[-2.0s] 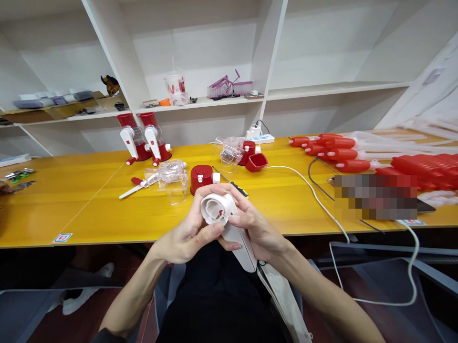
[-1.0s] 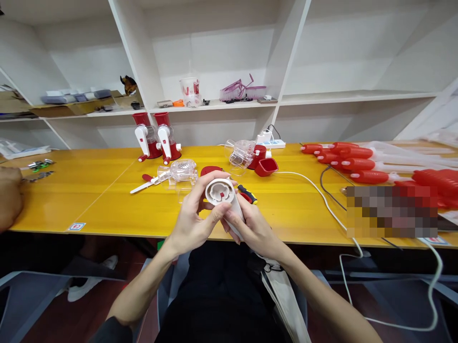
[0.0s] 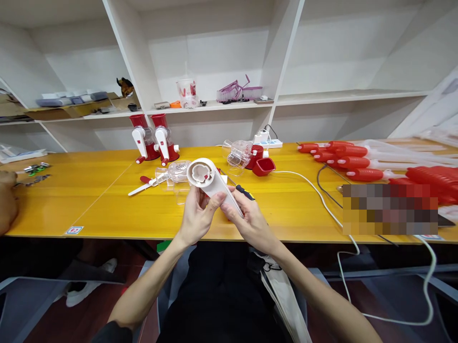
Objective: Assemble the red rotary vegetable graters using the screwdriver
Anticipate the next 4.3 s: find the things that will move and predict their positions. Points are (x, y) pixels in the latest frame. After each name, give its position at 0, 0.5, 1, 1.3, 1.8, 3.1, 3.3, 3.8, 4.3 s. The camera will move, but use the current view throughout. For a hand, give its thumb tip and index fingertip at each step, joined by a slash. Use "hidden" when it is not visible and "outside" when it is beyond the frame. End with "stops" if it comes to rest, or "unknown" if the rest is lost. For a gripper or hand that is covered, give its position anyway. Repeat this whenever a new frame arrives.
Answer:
white crank handle with red grip: (217, 189) (212, 188) (228, 189) (268, 167) (265, 185) (273, 192) stops
left hand: (228, 195)/(222, 184) (232, 201)/(225, 188) (234, 203)/(237, 189) (189, 171)/(188, 164) (176, 171)/(171, 162) (188, 177)/(174, 159) (178, 172)/(167, 157) (166, 189)/(159, 188) (172, 173)/(167, 172)
right hand: (220, 205)/(214, 193) (225, 209)/(220, 201) (237, 212)/(237, 215) (268, 183)/(273, 181) (266, 194)/(271, 191) unknown

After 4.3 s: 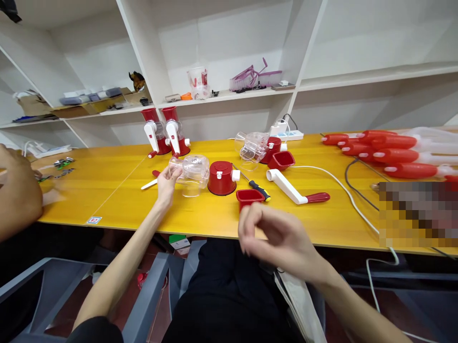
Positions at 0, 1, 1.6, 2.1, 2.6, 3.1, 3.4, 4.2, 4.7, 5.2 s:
clear plastic grater housing: (192, 174) (203, 127) (218, 148) (223, 150) (219, 149) (219, 149) (212, 152) stops
left hand: (181, 167)/(177, 166) (235, 145)/(248, 114) (219, 171)/(215, 158) (229, 174)/(219, 160) (228, 176)/(217, 159) (228, 175)/(216, 161) (229, 175)/(210, 162) (231, 177)/(215, 164) (227, 172)/(216, 164) (231, 177)/(216, 163)
right hand: (245, 246)/(252, 243) (214, 151)/(225, 127) (224, 166)/(235, 136) (225, 148)/(234, 124) (226, 144)/(224, 115) (219, 139)/(221, 121) (207, 143)/(212, 123) (211, 145)/(218, 122) (216, 142)/(219, 135) (218, 137)/(221, 138)

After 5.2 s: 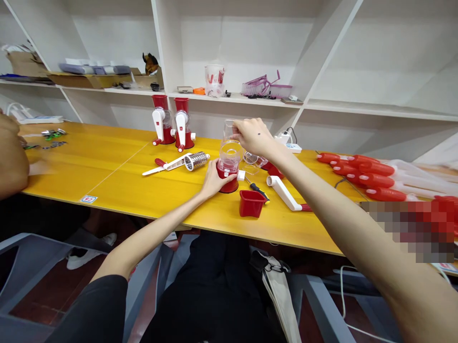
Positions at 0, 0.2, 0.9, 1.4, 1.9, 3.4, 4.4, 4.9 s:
clear plastic grater housing: (230, 149) (230, 149) (221, 150) stops
round red grater base: (228, 180) (227, 181) (216, 185) stops
red square food pusher: (251, 203) (251, 203) (246, 204) (254, 199) (231, 119) (229, 120) (231, 117) (231, 114)
left hand: (235, 176)/(223, 161) (234, 176)/(222, 161) (220, 177)/(222, 162) (224, 178)/(223, 166) stops
right hand: (232, 135)/(234, 137) (233, 135)/(232, 136) (241, 218)/(237, 195) (247, 206)/(245, 191) (221, 125)/(215, 106) (197, 112)/(211, 106) (224, 116)/(220, 105) (229, 116)/(220, 98)

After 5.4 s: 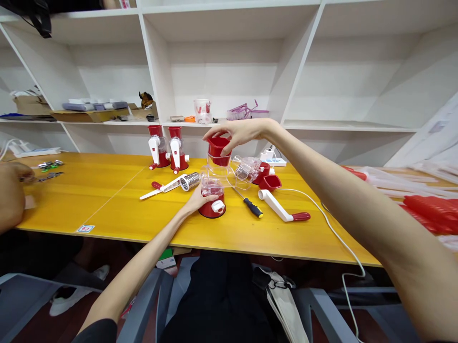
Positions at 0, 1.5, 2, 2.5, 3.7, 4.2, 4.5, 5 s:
clear plastic grater housing: (215, 171) (215, 180) (219, 183) (232, 188) (233, 193) stops
round red grater base: (212, 205) (214, 209) (221, 209) (230, 214) (234, 223) stops
red square food pusher: (220, 150) (217, 161) (221, 160) (232, 164) (230, 172) stops
metal grating drum: (190, 181) (190, 181) (190, 181) (190, 181) (194, 188) (210, 192) (220, 195) (219, 194)
left hand: (219, 197)/(216, 183) (222, 200)/(212, 186) (227, 201)/(213, 186) (207, 196)/(205, 185) (190, 186)/(192, 185) unknown
right hand: (218, 156)/(203, 142) (251, 203)/(253, 196) (236, 210)/(241, 194) (222, 203)/(231, 187) (235, 216)/(232, 191) stops

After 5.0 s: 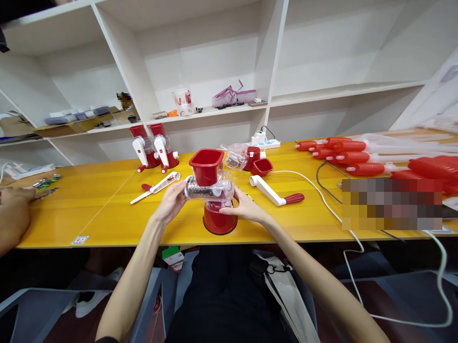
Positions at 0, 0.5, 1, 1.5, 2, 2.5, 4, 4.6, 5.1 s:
white crank handle with red grip: (273, 192) (273, 192) (273, 192) (273, 192) (273, 192) (273, 192) (263, 184) (320, 154) (302, 159)
clear plastic grater housing: (214, 188) (213, 187) (215, 191) (216, 189) (215, 190) (216, 190) (216, 190) (203, 190) (203, 189)
round red grater base: (220, 218) (219, 218) (220, 220) (220, 219) (220, 219) (220, 219) (220, 219) (208, 218) (208, 218)
red square food pusher: (207, 166) (206, 166) (211, 168) (212, 167) (212, 167) (212, 167) (212, 167) (197, 166) (197, 166)
metal grating drum: (204, 189) (212, 190) (216, 191) (217, 190) (217, 192) (217, 192) (217, 191) (203, 190) (203, 190)
left hand: (188, 181)/(192, 185) (187, 176)/(200, 190) (201, 186)/(204, 198) (209, 195)/(210, 193) (212, 198)/(212, 193) (212, 199)/(212, 195) (212, 198)/(213, 196) (195, 194)/(196, 194) (195, 195)/(198, 193)
right hand: (218, 211)/(216, 184) (219, 211)/(218, 189) (237, 192)/(237, 184) (239, 188)/(241, 187) (236, 192)/(241, 190) (236, 189)/(247, 195) (258, 187)/(265, 183) (295, 159)/(313, 155) (290, 162)/(296, 159)

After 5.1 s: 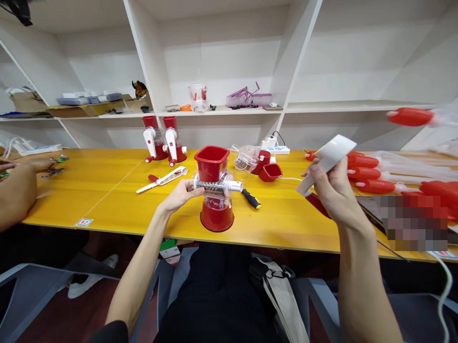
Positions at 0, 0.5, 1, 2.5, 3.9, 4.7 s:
white crank handle with red grip: (326, 167) (302, 191) (273, 196) (251, 208) (238, 210) (236, 214)
round red grater base: (217, 214) (217, 214) (212, 213) (211, 213) (208, 216) (207, 216)
left hand: (207, 190)/(208, 189) (206, 190)/(208, 188) (198, 189)/(201, 183) stops
right hand: (309, 168)/(314, 166) (304, 174)/(291, 182) (274, 182)/(258, 193) (247, 198)/(238, 210) (237, 199)/(229, 208) (251, 252)/(245, 246)

